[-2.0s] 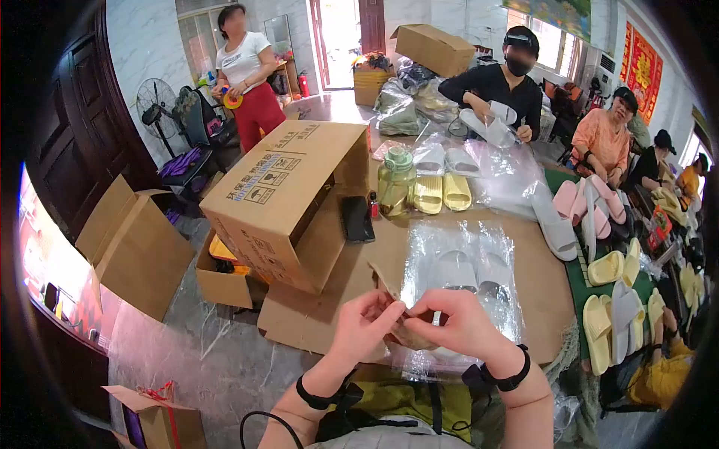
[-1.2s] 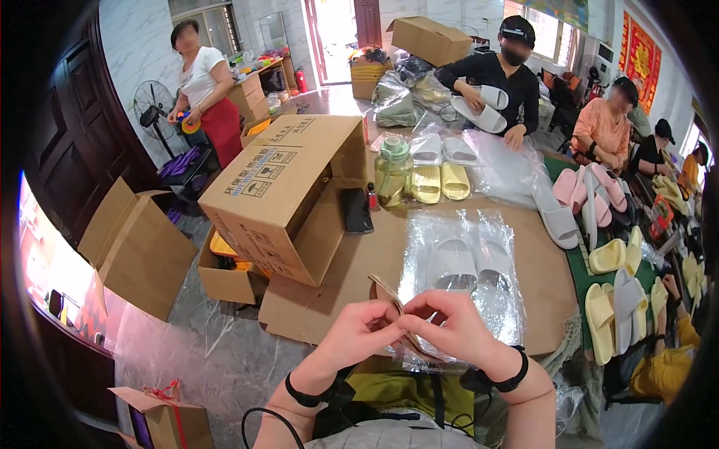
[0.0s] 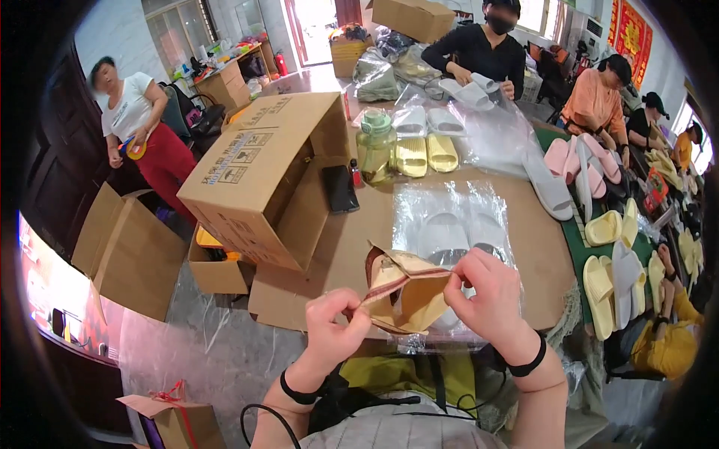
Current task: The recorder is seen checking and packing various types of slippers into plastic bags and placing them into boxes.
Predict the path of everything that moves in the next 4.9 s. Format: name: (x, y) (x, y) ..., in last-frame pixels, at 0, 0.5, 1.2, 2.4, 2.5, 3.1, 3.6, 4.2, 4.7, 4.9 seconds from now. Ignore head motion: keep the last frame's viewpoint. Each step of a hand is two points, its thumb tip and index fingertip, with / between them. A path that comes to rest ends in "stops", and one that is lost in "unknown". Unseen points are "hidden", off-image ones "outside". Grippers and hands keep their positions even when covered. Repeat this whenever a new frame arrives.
tan and red snack pouch: (402, 292) (407, 293) (405, 290) (381, 270) (395, 269) (374, 264) (357, 250) (383, 218) (331, 173) (309, 194)
left hand: (362, 308)/(356, 313) (350, 312)/(345, 314) (463, 318)/(453, 324) (427, 290)/(423, 292) (419, 284)/(415, 285) (361, 265)/(357, 270) (333, 245)/(335, 255) (366, 258)/(360, 250) (326, 280)/(325, 277) (321, 279)/(318, 274)
right hand: (459, 276)/(465, 280) (442, 297)/(445, 289) unknown

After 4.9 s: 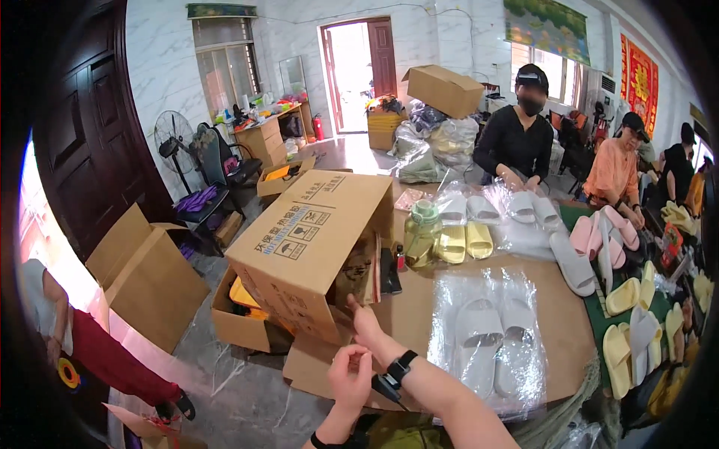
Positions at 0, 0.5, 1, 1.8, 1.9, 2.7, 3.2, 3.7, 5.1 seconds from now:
tan and red snack pouch: (359, 273) (362, 279) (355, 283) (348, 281) stops
left hand: (367, 354)/(365, 350) (360, 298)/(371, 301) (361, 306)/(366, 310) (357, 307)/(362, 303) (379, 322)/(382, 317) (460, 396)/(463, 360) (460, 392)/(457, 353) (454, 384)/(450, 350) (455, 383)/(449, 353)
right hand: (350, 294)/(343, 294) (371, 299)/(375, 303) (366, 284)/(369, 291) (415, 356)/(408, 348) (447, 394)/(441, 388) (478, 386)/(492, 365) (490, 390)/(503, 366) (497, 355)/(506, 347) (491, 391)/(495, 375)

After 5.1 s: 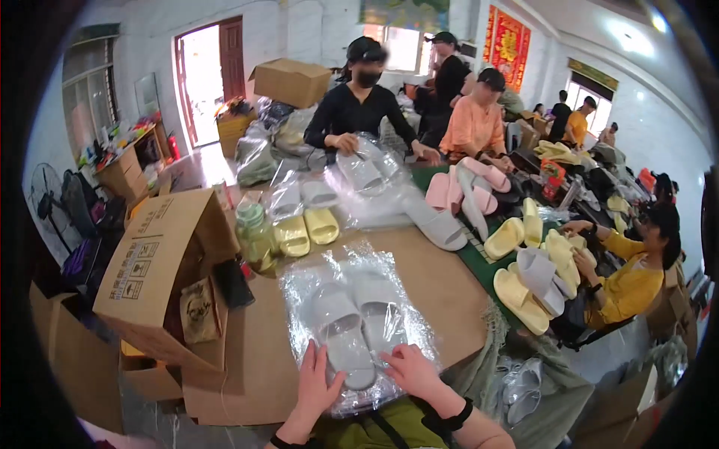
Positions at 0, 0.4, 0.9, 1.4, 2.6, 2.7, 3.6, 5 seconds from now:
bagged pair of grey slippers: (359, 326) (360, 320) (356, 318) (351, 310) (439, 341) (450, 344) (525, 388) (522, 387)
right hand: (386, 372)/(383, 355) (360, 361)/(365, 339) (354, 326)/(372, 317) (346, 315)/(354, 311) (441, 347)/(443, 341) (455, 348)/(456, 340) (523, 392)/(526, 394) (538, 297)/(548, 292)

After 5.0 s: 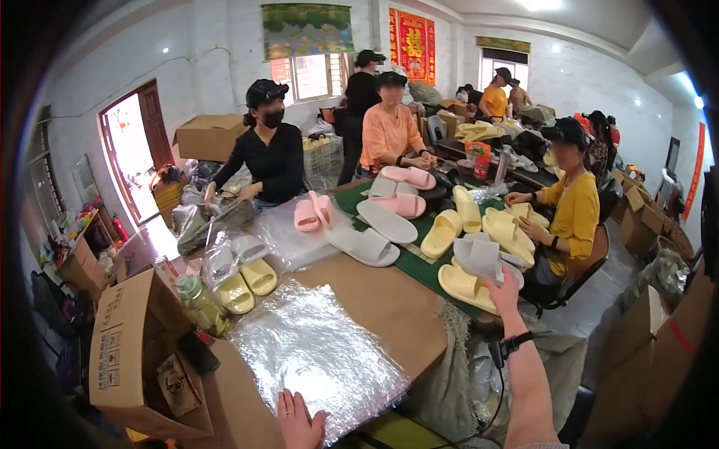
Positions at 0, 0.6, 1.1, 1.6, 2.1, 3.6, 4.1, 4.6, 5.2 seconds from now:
tan and red snack pouch: (178, 384) (178, 384) (178, 384) (178, 384) (178, 384) (200, 363) (502, 231) (503, 200) (503, 200)
pair of grey ribbed slippers: (485, 259) (380, 306) (372, 330) (367, 334) (373, 333) (368, 331) stops
left hand: (322, 414)/(297, 395) (325, 413)/(298, 395) (330, 413)/(298, 395) (331, 412)/(300, 394) (331, 412)/(300, 395) (342, 402)/(313, 385) (328, 411)/(298, 393) stops
right hand: (490, 280)/(500, 271) (373, 325)/(381, 318) (376, 360)/(381, 352) (363, 367)/(367, 358) (377, 335)/(384, 310) (266, 341)/(249, 337) (503, 244)/(504, 236) (505, 246)/(501, 245) (364, 327)/(372, 312)

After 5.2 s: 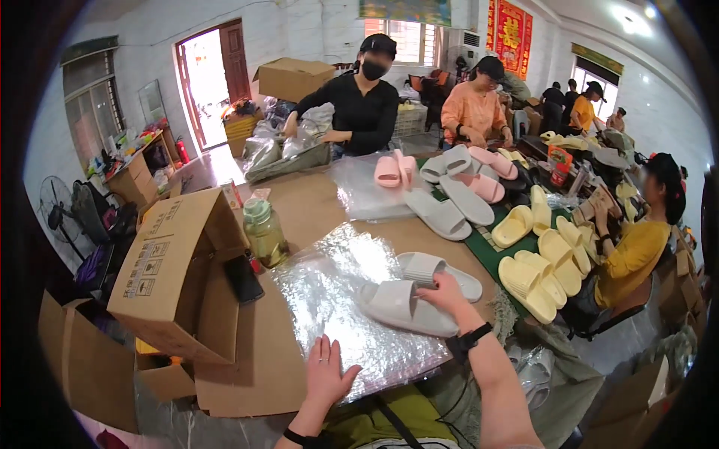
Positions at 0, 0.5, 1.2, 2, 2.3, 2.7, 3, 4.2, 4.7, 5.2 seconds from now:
pair of grey ribbed slippers: (421, 295) (408, 292) (436, 284) (456, 310) (480, 340) (479, 358) (466, 361) (402, 369) (352, 312) (349, 318)
left hand: (359, 368)/(334, 343) (357, 367)/(334, 342) (358, 366)/(337, 341) (362, 372)/(345, 343) (361, 374)/(342, 341) (381, 379)/(377, 351) (383, 371)/(376, 351) (387, 367)/(385, 362) (357, 373)/(357, 369) (299, 383)/(307, 367)
right hand: (417, 293)/(428, 281) (418, 290)/(420, 279) (446, 284)/(447, 277) (461, 304)/(469, 302) (489, 339)/(496, 325) (488, 359)/(494, 342) (473, 365)/(480, 346) (402, 372)/(412, 364) (350, 318)/(364, 305) (446, 355)/(441, 344)

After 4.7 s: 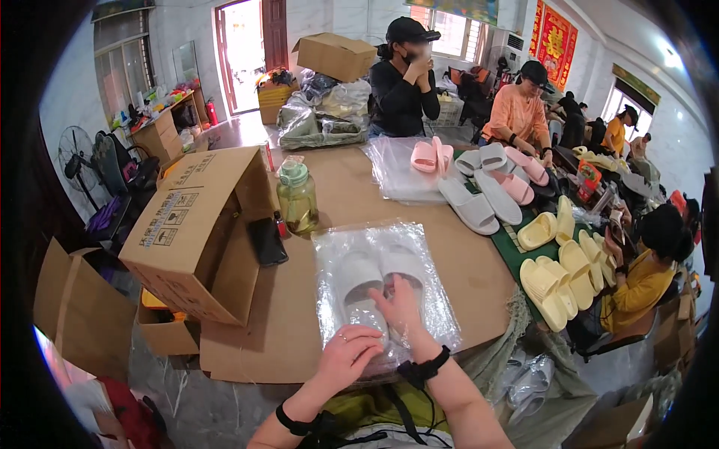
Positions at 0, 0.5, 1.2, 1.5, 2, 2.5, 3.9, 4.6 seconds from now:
left hand: (378, 350)/(379, 346) (315, 354)/(327, 338) (322, 355)/(319, 335) (329, 328)/(332, 334) (335, 333)/(325, 317) (369, 352)/(364, 325) (364, 354)/(363, 323) unknown
right hand: (375, 295)/(390, 285) (463, 346)/(461, 334) (442, 331)/(439, 333) (440, 307)/(441, 312) (371, 350)/(367, 327) (373, 355)/(369, 332) (363, 354)/(374, 324) (365, 350)/(372, 320)

